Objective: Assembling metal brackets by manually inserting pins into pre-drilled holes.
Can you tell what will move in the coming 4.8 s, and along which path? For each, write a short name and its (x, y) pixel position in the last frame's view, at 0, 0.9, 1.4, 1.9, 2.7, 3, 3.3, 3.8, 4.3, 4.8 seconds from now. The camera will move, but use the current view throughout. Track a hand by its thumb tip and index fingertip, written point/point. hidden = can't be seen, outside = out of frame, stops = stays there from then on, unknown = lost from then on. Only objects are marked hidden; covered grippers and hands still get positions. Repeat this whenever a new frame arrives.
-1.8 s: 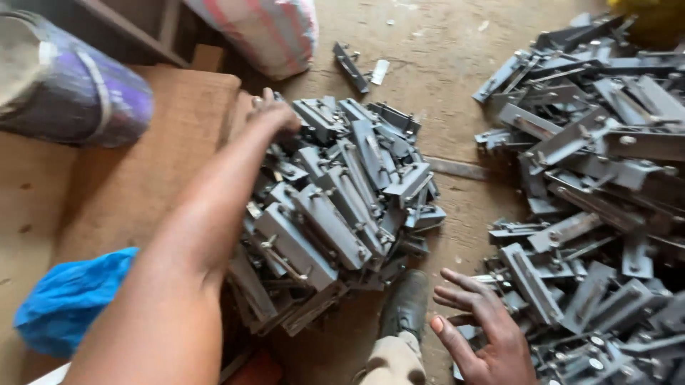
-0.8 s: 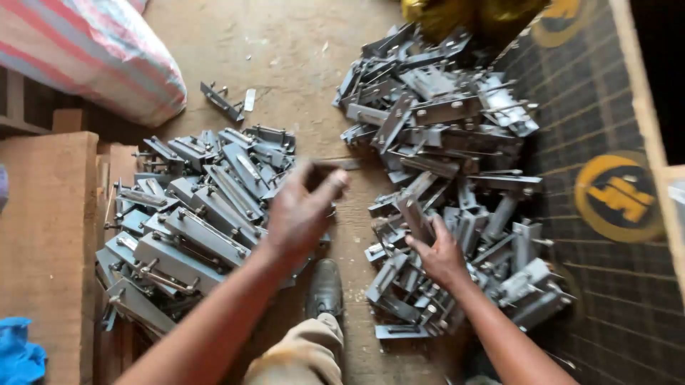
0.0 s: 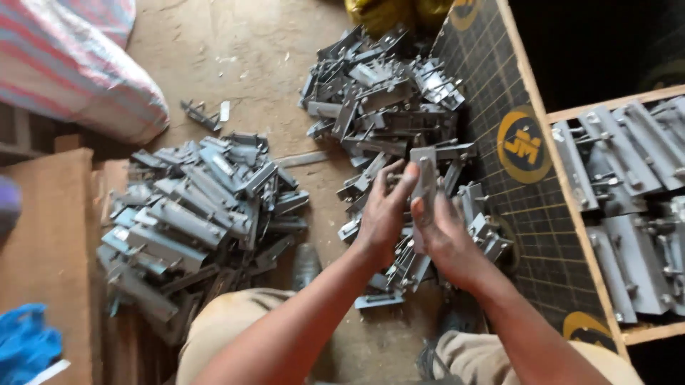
gray metal bracket with pins: (423, 192) (386, 198) (398, 213) (402, 216) (400, 214) (401, 215) (400, 215) (401, 216) (398, 209) (372, 194)
left hand: (415, 163)/(400, 159) (382, 172)/(388, 170) (396, 175)/(408, 194) (404, 175)/(410, 204) (407, 175)/(409, 203) (409, 177)/(412, 201) (410, 176)/(413, 202) (412, 178)/(413, 203) (399, 169)/(409, 188) (366, 151)/(379, 169)
right hand: (413, 190)/(416, 173) (422, 189)/(420, 170) (426, 178)/(416, 194) (433, 178)/(421, 202) (426, 182)/(419, 197) (427, 183)/(420, 201) (428, 181)/(420, 203) (428, 185)/(419, 206) (429, 178)/(417, 207) (393, 227)/(393, 227)

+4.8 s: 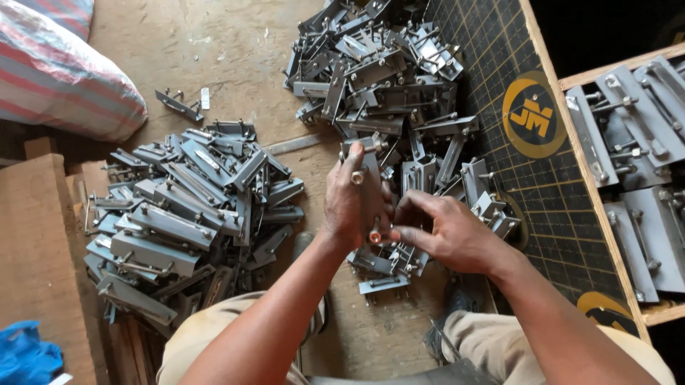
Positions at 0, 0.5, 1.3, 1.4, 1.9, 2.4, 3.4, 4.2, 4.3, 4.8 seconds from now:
gray metal bracket with pins: (367, 190) (364, 185) (397, 208) (398, 207) (396, 212) (398, 211) (395, 208) (356, 174) (352, 175) (361, 185)
left hand: (357, 142)/(373, 160) (350, 137)/(364, 157) (409, 168)/(408, 193) (414, 167)/(411, 192) (414, 170)/(408, 194) (416, 173)/(408, 197) (410, 174)/(409, 189) (357, 150)/(357, 154) (356, 147)/(358, 158) (382, 157)/(364, 160)
right hand: (392, 225)/(393, 223) (392, 230)/(388, 225) (422, 170)/(415, 184) (419, 170)/(415, 186) (422, 176)/(414, 194) (429, 172)/(421, 196) (415, 178)/(410, 190) (397, 206)/(391, 186) (394, 215)/(385, 195) (394, 212)/(396, 199)

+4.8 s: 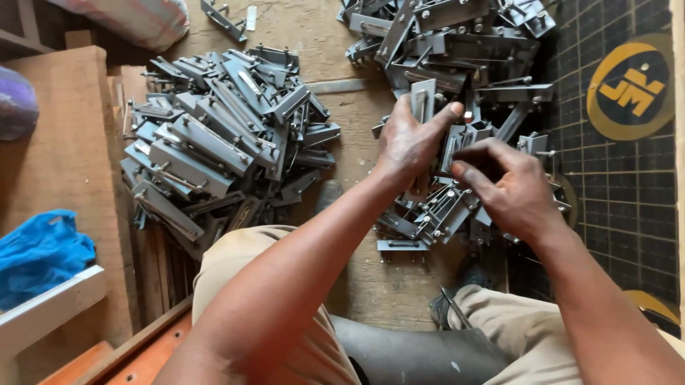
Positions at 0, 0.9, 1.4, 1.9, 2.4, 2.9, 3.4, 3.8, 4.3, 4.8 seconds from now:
gray metal bracket with pins: (422, 134) (467, 140) (504, 143) (505, 136) (509, 127) (445, 165) (393, 255) (381, 284) (379, 307) (379, 307)
gray metal bracket with pins: (402, 245) (402, 245) (402, 245) (402, 245) (402, 245) (402, 245) (402, 245) (402, 245) (389, 241) (390, 257)
left hand: (458, 103)/(428, 107) (456, 99)/(448, 86) (470, 105)/(461, 90) (457, 95)/(491, 92) (451, 78)/(506, 77) (407, 116)/(401, 121) (375, 109)/(385, 109) (396, 127)/(392, 135) (410, 132)/(406, 141) (420, 133)/(416, 143)
right hand: (454, 167)/(456, 155) (457, 161)/(463, 157) (473, 151)/(483, 136) (466, 169)/(466, 129) (483, 162)/(467, 127) (458, 185)/(450, 159) (402, 256)/(398, 243) (389, 278)/(386, 270) (393, 250)/(391, 247) (394, 257)/(395, 259)

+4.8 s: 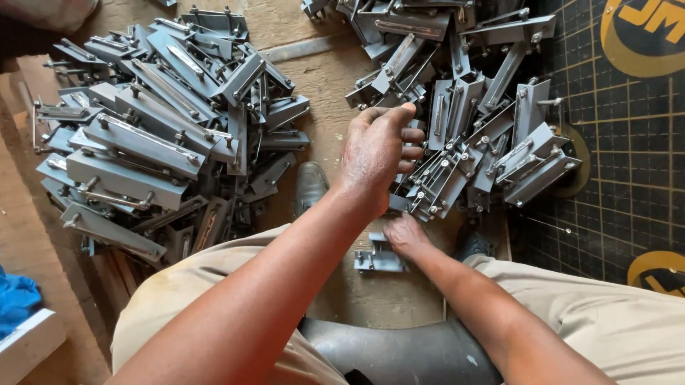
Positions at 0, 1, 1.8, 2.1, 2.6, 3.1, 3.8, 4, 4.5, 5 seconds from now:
gray metal bracket with pins: (387, 237) (396, 275) stops
gray metal bracket with pins: hidden hidden (439, 118) (487, 110) (465, 117) (487, 106) (483, 113) (481, 113) (477, 124) (469, 122)
left hand: (413, 105)/(408, 116) (416, 85)/(411, 95) (359, 35)/(356, 61) (470, 39)/(479, 95) (497, 109)/(481, 82) (539, 102)/(521, 95) (512, 72)/(521, 56) (519, 57)/(522, 64) (532, 58)/(515, 102) (519, 65)/(508, 84)
right hand: (392, 235)/(393, 236) (360, 190)/(366, 189) (463, 144)/(420, 109) (520, 142)/(483, 111) (484, 124)/(476, 134) (517, 108)/(511, 102) (585, 70)/(594, 33) (576, 64)/(588, 31) (574, 61)/(545, 81) (570, 64)/(553, 77)

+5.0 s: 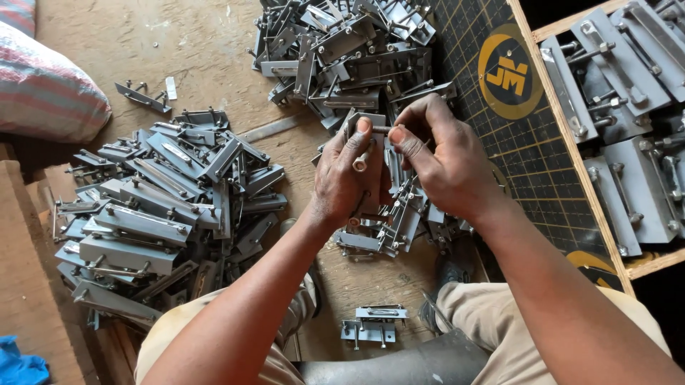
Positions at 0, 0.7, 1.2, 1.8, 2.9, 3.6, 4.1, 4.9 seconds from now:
gray metal bracket with pins: (367, 169) (373, 175) (387, 177) (408, 164) (408, 171) (407, 179) (406, 174) (364, 154)
left hand: (373, 131)/(383, 141) (378, 128)/(382, 153) (401, 129)/(407, 154) (428, 118)/(425, 145) (426, 125)/(429, 153) (417, 132)/(416, 159) (423, 129)/(424, 159) (336, 104)/(367, 131)
right hand: (399, 126)/(400, 134) (400, 116)/(402, 156) (424, 135)/(417, 148) (442, 113)/(434, 133) (440, 121)/(435, 144) (455, 119)/(439, 162) (434, 131)/(427, 146) (403, 196)/(409, 183)

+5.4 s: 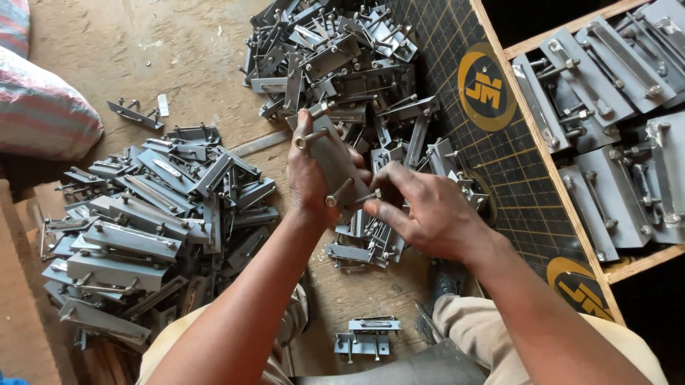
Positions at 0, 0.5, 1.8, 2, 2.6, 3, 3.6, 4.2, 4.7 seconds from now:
gray metal bracket with pins: (331, 163) (334, 166) (340, 166) (338, 166) (338, 166) (344, 165) (353, 167) stops
left hand: (300, 114)/(338, 133) (302, 112)/(339, 133) (313, 113)/(345, 136) (313, 114)/(344, 138) (308, 115)/(343, 137) (317, 119)/(345, 138) (381, 153)/(346, 141) stops
right hand: (370, 197)/(382, 205) (368, 196)/(385, 207) (368, 206)/(386, 205) (367, 207)/(390, 215) (369, 206)/(392, 214) (373, 195)/(398, 215) (393, 158)/(401, 166) (414, 139)/(403, 173) (395, 160)/(397, 157)

